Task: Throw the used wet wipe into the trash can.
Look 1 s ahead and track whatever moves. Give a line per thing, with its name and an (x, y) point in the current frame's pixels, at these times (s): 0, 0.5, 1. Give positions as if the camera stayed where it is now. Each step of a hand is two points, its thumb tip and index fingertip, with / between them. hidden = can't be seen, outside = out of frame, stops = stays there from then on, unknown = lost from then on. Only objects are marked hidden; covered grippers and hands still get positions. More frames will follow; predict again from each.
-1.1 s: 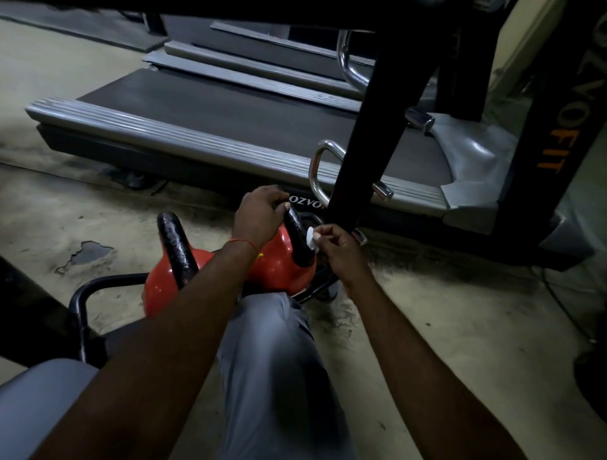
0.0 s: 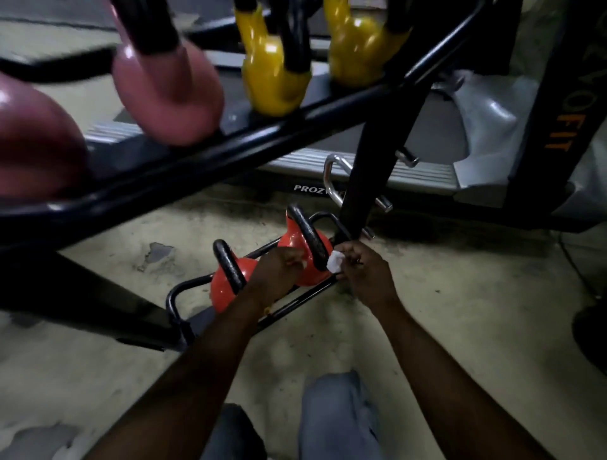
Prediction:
small white wet wipe: (335, 262) (561, 334) outside
left hand: (300, 268)/(309, 269) (471, 351)/(488, 333) outside
right hand: (340, 260)/(335, 255) (565, 339)/(540, 309) outside

